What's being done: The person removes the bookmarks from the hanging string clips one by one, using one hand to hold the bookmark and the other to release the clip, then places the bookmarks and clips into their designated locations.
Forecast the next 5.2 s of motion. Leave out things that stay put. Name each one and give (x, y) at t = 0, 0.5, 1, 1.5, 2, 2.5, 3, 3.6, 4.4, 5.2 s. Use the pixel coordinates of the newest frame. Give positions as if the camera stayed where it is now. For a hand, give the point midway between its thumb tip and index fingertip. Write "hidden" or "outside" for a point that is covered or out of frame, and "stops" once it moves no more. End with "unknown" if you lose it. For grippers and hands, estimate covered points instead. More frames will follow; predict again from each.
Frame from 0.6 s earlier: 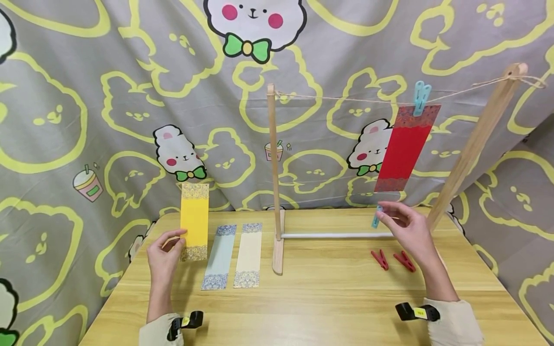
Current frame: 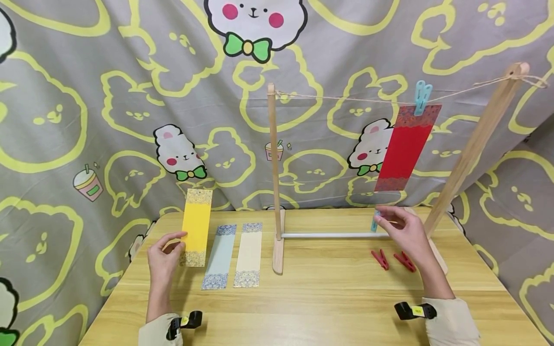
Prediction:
yellow bookmark: (196, 227) (197, 232) (197, 237) (196, 243) (197, 247) (196, 249) (197, 250) (197, 253) stops
light blue clothespin: (376, 221) (375, 224) (373, 226) (371, 230) (370, 233) (367, 240) (363, 245) (360, 251) (360, 254) (359, 258)
left hand: (181, 240) (183, 243) (182, 245) (180, 251) (180, 254) (181, 257) (181, 258) (181, 259) stops
right hand: (379, 215) (377, 217) (374, 220) (372, 222) (371, 225) (368, 230) (362, 237) (359, 243) (357, 245) (356, 250)

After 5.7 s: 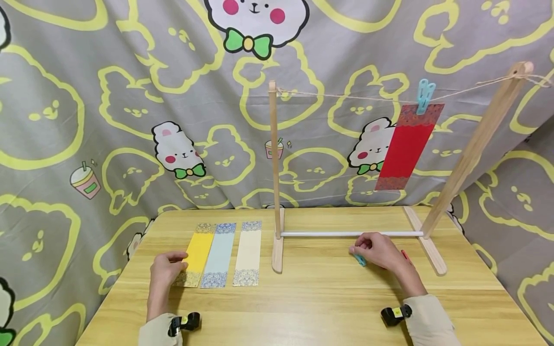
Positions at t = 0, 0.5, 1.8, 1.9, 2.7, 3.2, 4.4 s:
left hand: (183, 262) (183, 263) (187, 248) (188, 247) (195, 235) (198, 233) (210, 228)
right hand: (355, 251) (355, 251) (363, 235) (364, 234) (375, 227) (380, 224) (393, 218)

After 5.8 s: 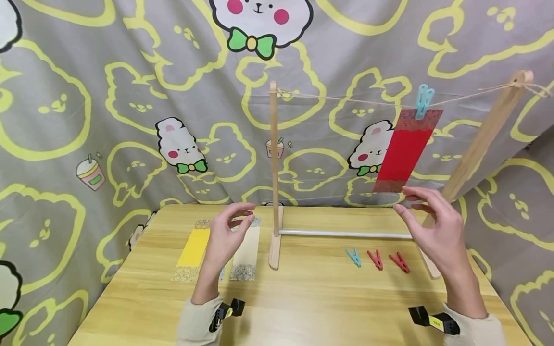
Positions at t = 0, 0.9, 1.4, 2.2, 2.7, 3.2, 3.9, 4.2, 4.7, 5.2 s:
left hand: (254, 213) (290, 210) (317, 206) (336, 196) (353, 192) (366, 186) (380, 183) (385, 181) (398, 184) (395, 183)
right hand: (403, 202) (416, 184) (418, 175) (428, 155) (430, 146) (433, 125) (440, 108) (438, 98) (434, 86) (425, 85)

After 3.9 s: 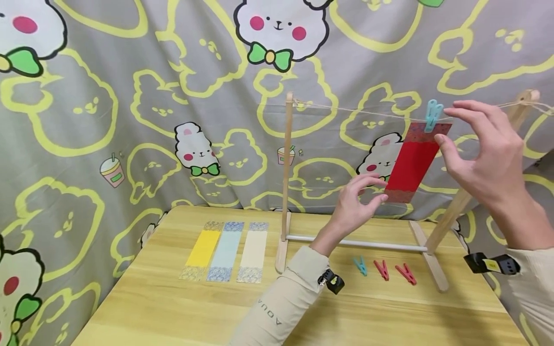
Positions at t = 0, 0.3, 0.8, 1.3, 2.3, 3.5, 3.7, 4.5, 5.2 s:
red bookmark: (415, 164) (415, 164) (415, 166) (416, 168) (415, 169) (404, 173) (401, 173) (381, 181) (364, 177)
light blue clothespin: (432, 115) (432, 115) (434, 116) (431, 115) (435, 114) (438, 104) (444, 96) (440, 98) (437, 108)
left hand: (389, 192) (393, 190) (406, 193) (403, 192) (398, 190) (388, 192) (384, 192) (368, 201) (351, 200)
right hand: (449, 122) (447, 113) (443, 101) (434, 100) (442, 97) (448, 81) (456, 70) (450, 84) (452, 104)

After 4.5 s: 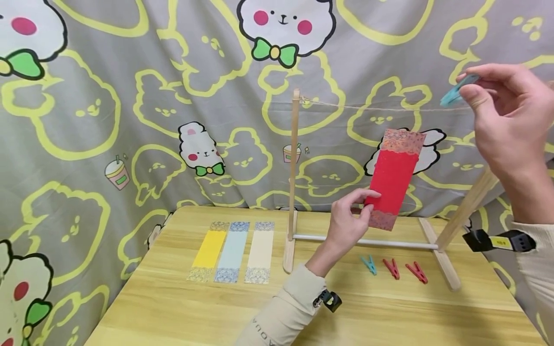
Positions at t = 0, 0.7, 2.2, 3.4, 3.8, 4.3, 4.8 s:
red bookmark: (393, 180) (375, 176) (319, 179) (267, 185) (253, 188) (233, 189) (225, 190)
light blue clothespin: (458, 91) (455, 103) (454, 154) (442, 182) (444, 191) (437, 199) (432, 204)
left hand: (379, 200) (361, 199) (308, 205) (262, 210) (247, 212) (226, 212) (217, 211)
right hand: (468, 77) (471, 98) (475, 151) (462, 180) (465, 188) (458, 198) (452, 201)

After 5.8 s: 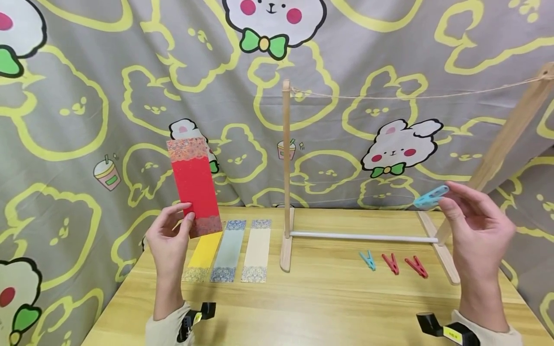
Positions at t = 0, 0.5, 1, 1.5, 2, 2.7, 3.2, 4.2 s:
red bookmark: (196, 187) (186, 190) (181, 194) (179, 195) (177, 199) (174, 208) (175, 211) (176, 216)
light blue clothespin: (431, 197) (427, 199) (415, 204) (408, 203) (404, 205) (398, 208) (392, 210) (382, 214)
left hand: (187, 210) (180, 211) (172, 214) (170, 213) (165, 216) (159, 222) (160, 224) (160, 228)
right hand: (451, 195) (446, 197) (432, 201) (422, 200) (418, 200) (411, 202) (401, 204) (390, 208)

